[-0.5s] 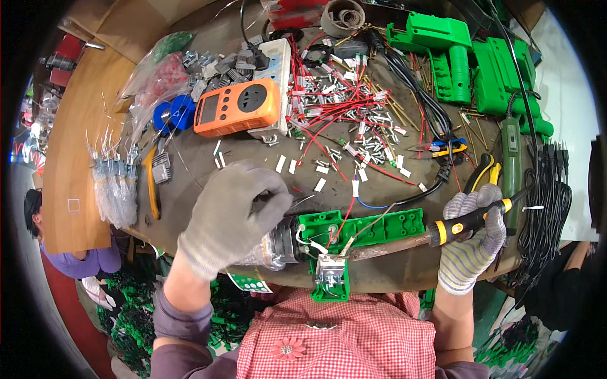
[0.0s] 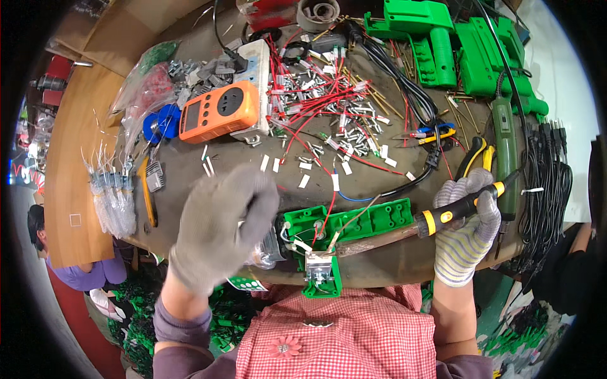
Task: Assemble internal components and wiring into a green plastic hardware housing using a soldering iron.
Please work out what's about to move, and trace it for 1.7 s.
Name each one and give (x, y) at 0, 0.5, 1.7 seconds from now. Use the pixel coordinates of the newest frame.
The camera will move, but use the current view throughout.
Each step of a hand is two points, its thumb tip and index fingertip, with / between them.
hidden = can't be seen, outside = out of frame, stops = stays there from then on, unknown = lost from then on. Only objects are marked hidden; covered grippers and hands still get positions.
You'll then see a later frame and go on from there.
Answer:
left hand: (274, 204)/(267, 191) (297, 257)/(305, 247) (330, 233)/(344, 221)

